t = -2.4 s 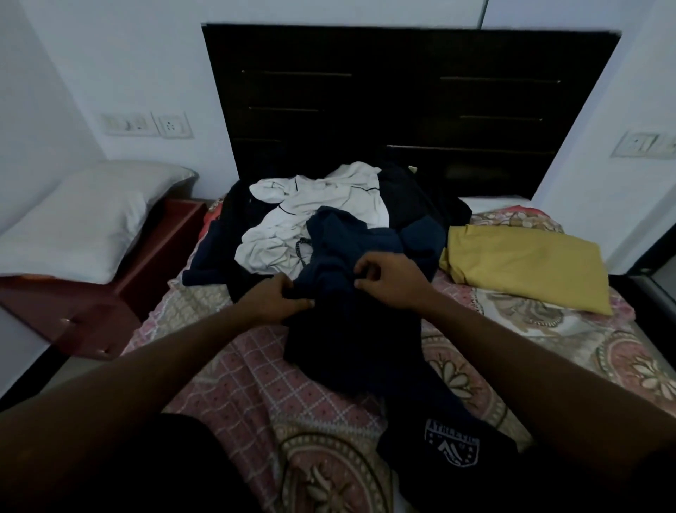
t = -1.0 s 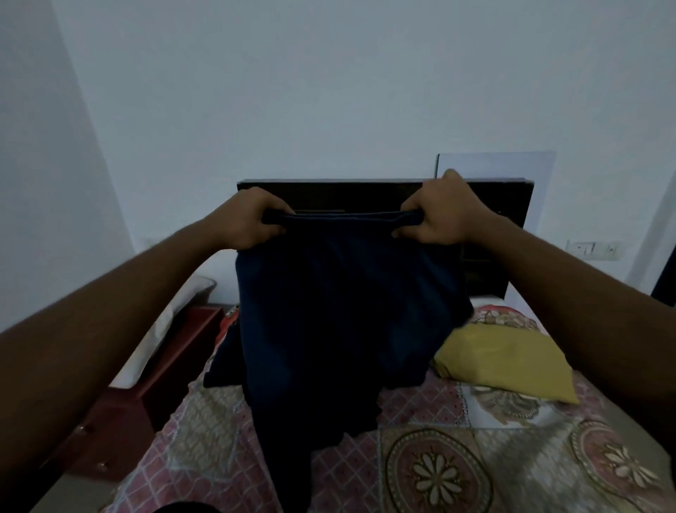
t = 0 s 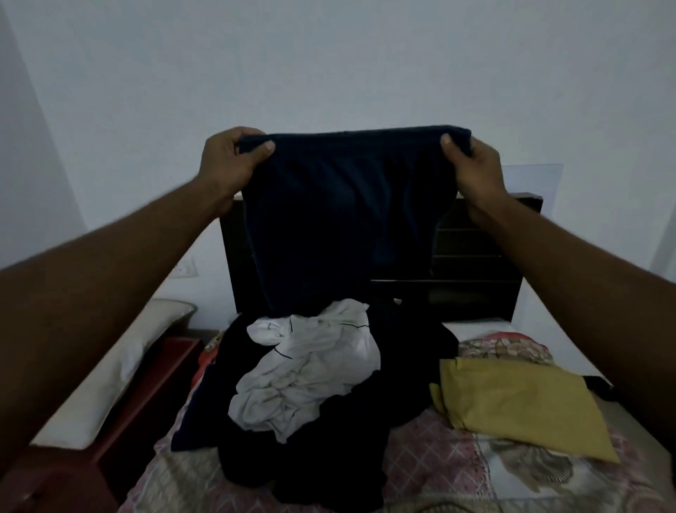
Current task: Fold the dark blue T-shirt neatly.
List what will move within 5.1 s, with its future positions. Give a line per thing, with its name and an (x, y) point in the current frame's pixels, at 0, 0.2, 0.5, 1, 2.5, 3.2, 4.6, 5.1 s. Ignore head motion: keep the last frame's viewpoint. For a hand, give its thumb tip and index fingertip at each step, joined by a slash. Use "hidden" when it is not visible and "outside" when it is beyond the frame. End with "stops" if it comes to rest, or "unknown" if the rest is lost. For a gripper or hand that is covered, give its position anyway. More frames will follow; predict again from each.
teal-blue shorts with white logo: (349, 206) (354, 280) (353, 387) (354, 393) (407, 396) (439, 392) (355, 278) outside
left hand: (273, 147)/(269, 142) (266, 286)/(269, 278) (281, 443)/(279, 434) (285, 447)/(283, 440) (361, 351)/(354, 342) (349, 216)/(352, 211) (300, 287)/(305, 273) outside
right hand: (442, 140)/(434, 146) (434, 280)/(432, 280) (443, 452)/(439, 438) (439, 453)/(439, 449) (347, 429)/(393, 367) (456, 208)/(421, 209) (410, 269)/(402, 262) outside

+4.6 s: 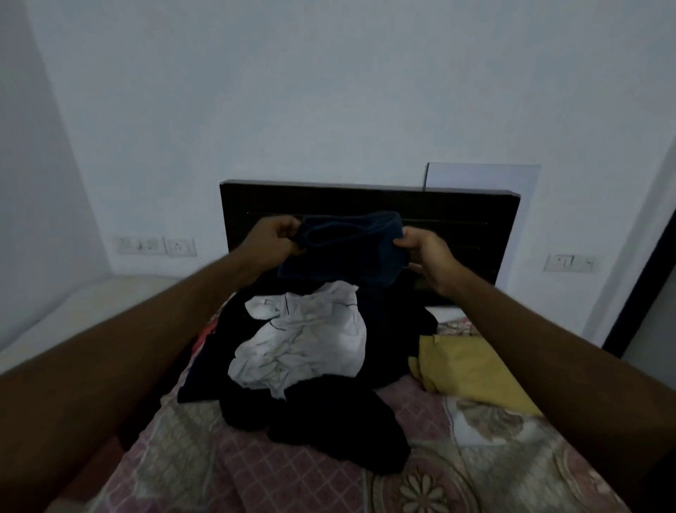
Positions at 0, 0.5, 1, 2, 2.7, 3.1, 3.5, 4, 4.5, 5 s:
teal-blue shorts with white logo: (346, 249) outside (348, 393) (358, 415) (356, 415) (459, 360) (608, 495) (614, 501) (540, 486) (540, 486)
dark navy T-shirt: (343, 423) (343, 423) (343, 423) (343, 423) (343, 423) (343, 423) (343, 423) (343, 423) (385, 463) (379, 488)
left hand: (299, 254)/(304, 242) (288, 509)/(325, 503) (305, 354)/(303, 355) (316, 404)/(308, 408) (303, 388)/(296, 394) (380, 330)/(374, 309) (532, 493)/(506, 463) (507, 486)/(494, 471) (333, 446)/(326, 403) (320, 474)/(314, 441)
right hand: (392, 242)/(386, 237) (416, 486)/(387, 479) (375, 356)/(377, 367) (382, 408)/(385, 405) (379, 397)/(378, 397) (472, 349)/(474, 315) outside/(641, 502) (614, 487)/(611, 470) (358, 448)/(361, 404) (424, 454)/(414, 458)

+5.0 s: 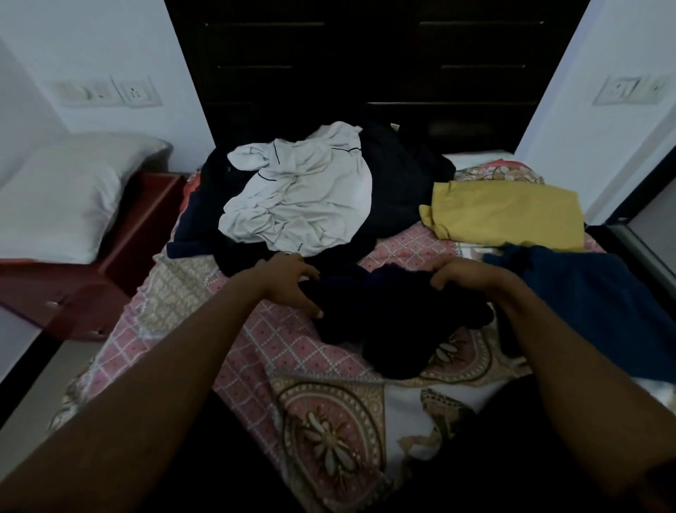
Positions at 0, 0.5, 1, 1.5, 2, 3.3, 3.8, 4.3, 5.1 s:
dark navy T-shirt: (391, 312) (378, 304) (373, 266) (346, 245) (309, 132) (271, 121) (292, 150) (306, 265) (307, 276)
left hand: (323, 314)/(315, 287) (294, 207)/(303, 207) (282, 183)/(287, 180) (249, 98)/(262, 100) outside (62, 23)/(97, 26) (116, 182)/(141, 181) (123, 338)/(114, 341) (158, 351)/(165, 336)
right hand: (433, 292)/(422, 297) (389, 282)/(378, 258) (438, 217)/(437, 226) (399, 237)/(386, 227) (413, 93)/(421, 92) (413, 44)/(408, 33) (442, 182)/(435, 177) (452, 308)/(466, 321) (428, 319)/(427, 317)

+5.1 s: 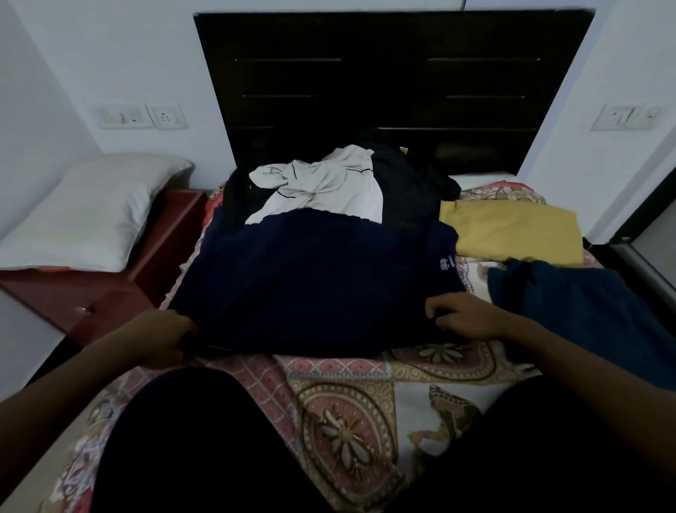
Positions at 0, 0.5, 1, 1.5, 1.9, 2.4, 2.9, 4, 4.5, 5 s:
dark navy T-shirt: (327, 283) (341, 306) (355, 305) (333, 309) (321, 314) (317, 286) (313, 99) (314, 304) (314, 296) (313, 282)
left hand: (188, 351)/(193, 338) (276, 298)/(285, 290) (377, 259)/(373, 233) (280, 260)/(274, 241) (250, 265)/(251, 261) (226, 236)/(214, 224) (166, 106)/(163, 97) (184, 349)/(194, 338) unknown
right hand: (438, 326)/(437, 324) (441, 274)/(454, 262) (459, 257)/(465, 254) (393, 263)/(387, 243) (404, 259)/(403, 254) (406, 207)/(414, 207) (442, 93)/(436, 81) (436, 369)/(426, 349) (389, 324)/(380, 324) (372, 308)/(396, 321)

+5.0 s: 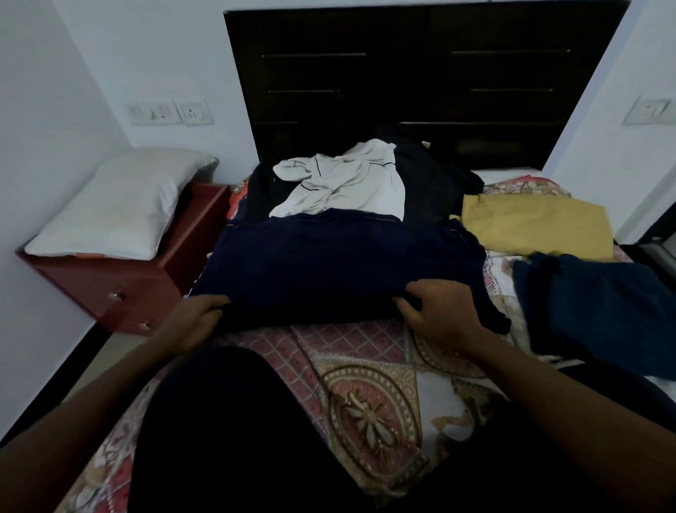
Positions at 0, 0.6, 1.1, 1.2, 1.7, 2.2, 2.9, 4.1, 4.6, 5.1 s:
dark navy T-shirt: (338, 270) (342, 230) (347, 224) (352, 225) (366, 232) (370, 252) (339, 256) (379, 272) (381, 278) (367, 288)
left hand: (216, 307)/(220, 298) (249, 214)/(246, 216) (304, 217)/(298, 202) (338, 239)/(338, 211) (347, 267)/(358, 237) (397, 300)/(407, 267) (282, 220)/(285, 230) (405, 286)/(399, 255) (366, 237)/(371, 238) (340, 258)/(330, 256)
right hand: (397, 296)/(420, 310) (397, 204)/(419, 209) (413, 216)/(419, 221) (411, 245)/(419, 262) (442, 249)/(441, 259) (520, 251)/(514, 248) (283, 263)/(280, 253) (428, 269)/(426, 264) (389, 253)/(388, 258) (376, 271)/(377, 257)

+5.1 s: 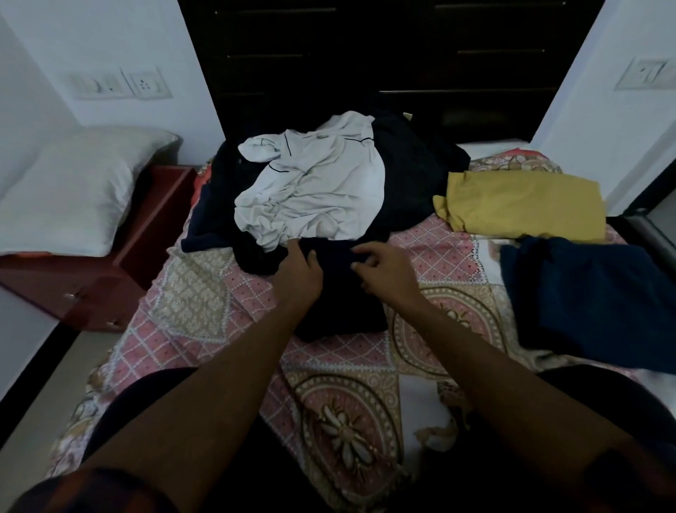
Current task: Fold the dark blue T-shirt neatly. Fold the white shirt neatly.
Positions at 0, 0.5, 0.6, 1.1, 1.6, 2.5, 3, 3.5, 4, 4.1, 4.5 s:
dark navy T-shirt: (338, 291) (340, 288) (352, 285) (464, 269) (476, 261) (474, 243) stops
white shirt with black piping: (312, 182) (312, 182) (312, 182) (312, 182) (312, 182) (309, 182) (296, 192) (297, 279) (305, 274) (303, 268) (300, 270)
left hand: (312, 250)/(301, 248) (318, 247)/(286, 237) (326, 238)/(301, 226) (448, 279)/(432, 243) (456, 268)/(446, 237) (276, 244)/(276, 228) (202, 253)/(216, 249) (247, 295)/(229, 302) (290, 197)/(283, 202) (262, 184)/(267, 187) (163, 209)/(148, 203)
right hand: (352, 264)/(353, 248) (348, 279)/(354, 259) (359, 273)/(360, 250) (483, 263)/(477, 244) (493, 262)/(498, 240) (339, 222)/(339, 227) (369, 208)/(373, 216) (363, 305)/(377, 306) (326, 185)/(332, 181) (340, 174)/(341, 176) (391, 175)/(399, 178)

